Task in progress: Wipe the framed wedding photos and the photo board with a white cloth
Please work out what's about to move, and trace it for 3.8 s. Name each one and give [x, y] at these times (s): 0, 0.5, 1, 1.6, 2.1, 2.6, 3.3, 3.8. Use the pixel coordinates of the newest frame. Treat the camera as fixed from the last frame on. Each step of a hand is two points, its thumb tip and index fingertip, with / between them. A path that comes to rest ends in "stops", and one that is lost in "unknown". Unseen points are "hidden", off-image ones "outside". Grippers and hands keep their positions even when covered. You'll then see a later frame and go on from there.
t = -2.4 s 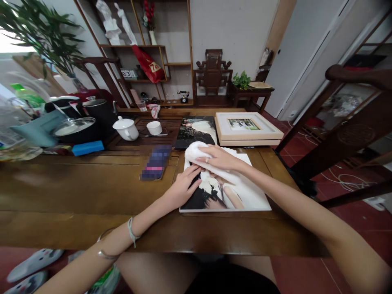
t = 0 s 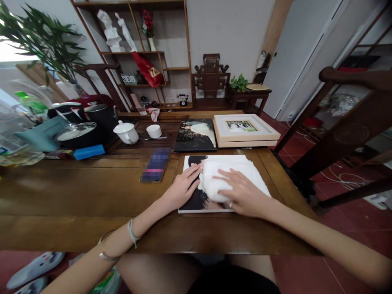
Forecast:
white fluffy cloth: [232, 180] [234, 168] [221, 212] [225, 186] [203, 158] [230, 161] [227, 167] [224, 199]
right hand: [227, 201]/[215, 196] [226, 185]/[217, 178] [199, 234]/[196, 225] [215, 218]/[203, 210] [192, 158]/[190, 159] [222, 162]/[217, 159] [222, 182]/[213, 177] [214, 222]/[201, 215]

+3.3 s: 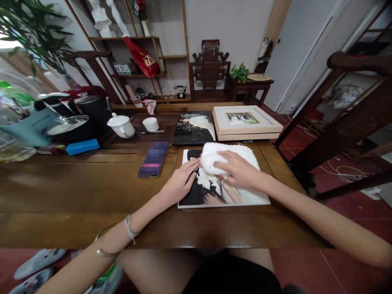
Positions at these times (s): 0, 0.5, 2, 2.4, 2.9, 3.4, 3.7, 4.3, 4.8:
white fluffy cloth: [228, 161] [225, 194] [226, 186] [233, 160] [229, 174] [227, 187] [227, 175] [244, 206] [234, 154]
right hand: [223, 177]/[214, 172] [215, 218]/[201, 211] [219, 209]/[206, 202] [229, 177]/[218, 173] [231, 195]/[218, 191] [228, 212]/[213, 207] [230, 197]/[218, 194] [249, 229]/[241, 231] [232, 163]/[228, 163]

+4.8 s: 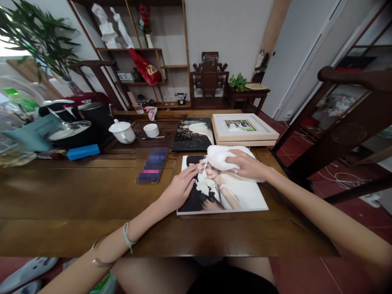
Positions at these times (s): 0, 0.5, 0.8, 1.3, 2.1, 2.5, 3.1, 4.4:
white fluffy cloth: [232, 161] [240, 204] [231, 184] [227, 191] [219, 209] [225, 183] [225, 177] [224, 191]
right hand: [229, 169]/[225, 169] [253, 226]/[239, 230] [239, 204]/[231, 205] [224, 213]/[211, 210] [197, 232]/[194, 223] [215, 190]/[208, 185] [219, 185]/[216, 184] [224, 213]/[215, 209]

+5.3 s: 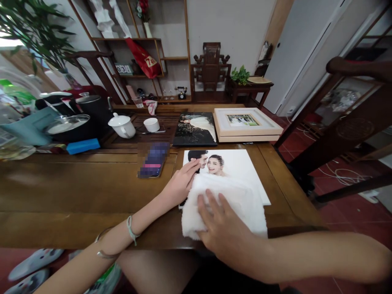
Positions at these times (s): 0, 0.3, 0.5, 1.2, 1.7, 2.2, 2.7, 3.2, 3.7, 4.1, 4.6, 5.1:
white fluffy cloth: [224, 206] [228, 166] [230, 155] [232, 165] [237, 177] [235, 158] [245, 207] [241, 159] [241, 179] [236, 158] [233, 189] [229, 168]
right hand: [199, 230]/[198, 222] [221, 182]/[210, 176] [225, 167]/[214, 164] [235, 187]/[225, 186] [239, 197]/[226, 194] [235, 169]/[228, 168] [252, 233]/[237, 232] [242, 171]/[232, 168] [243, 202]/[230, 197] [235, 171]/[226, 169] [236, 215]/[223, 209] [225, 186]/[213, 182]

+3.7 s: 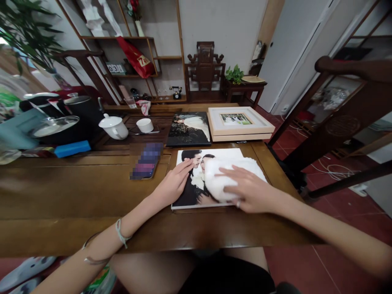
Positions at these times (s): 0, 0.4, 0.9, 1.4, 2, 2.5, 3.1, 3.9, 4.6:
white fluffy cloth: [233, 178] [228, 157] [225, 187] [221, 167] [223, 157] [217, 204] [211, 213] [199, 155] [224, 157]
right hand: [235, 200]/[222, 196] [227, 170]/[219, 168] [228, 213]/[215, 208] [217, 185]/[206, 182] [218, 169]/[210, 167] [202, 231]/[196, 222] [187, 242]/[186, 229] [189, 153]/[189, 157] [220, 169]/[211, 167]

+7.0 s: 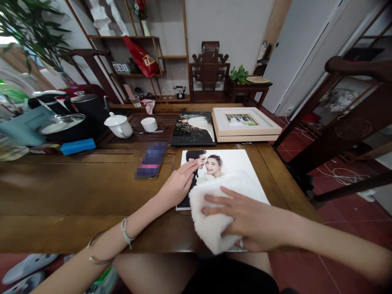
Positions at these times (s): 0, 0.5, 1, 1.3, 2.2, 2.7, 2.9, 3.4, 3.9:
white fluffy cloth: [227, 209] [238, 154] [228, 207] [241, 166] [236, 157] [233, 189] [227, 197] [239, 163] [236, 182]
right hand: [236, 238]/[216, 236] [236, 167]/[231, 166] [240, 235]/[220, 234] [240, 182]/[233, 182] [233, 169]/[227, 168] [230, 213]/[217, 208] [231, 221]/[218, 218] [238, 177]/[230, 174] [241, 203]/[229, 203]

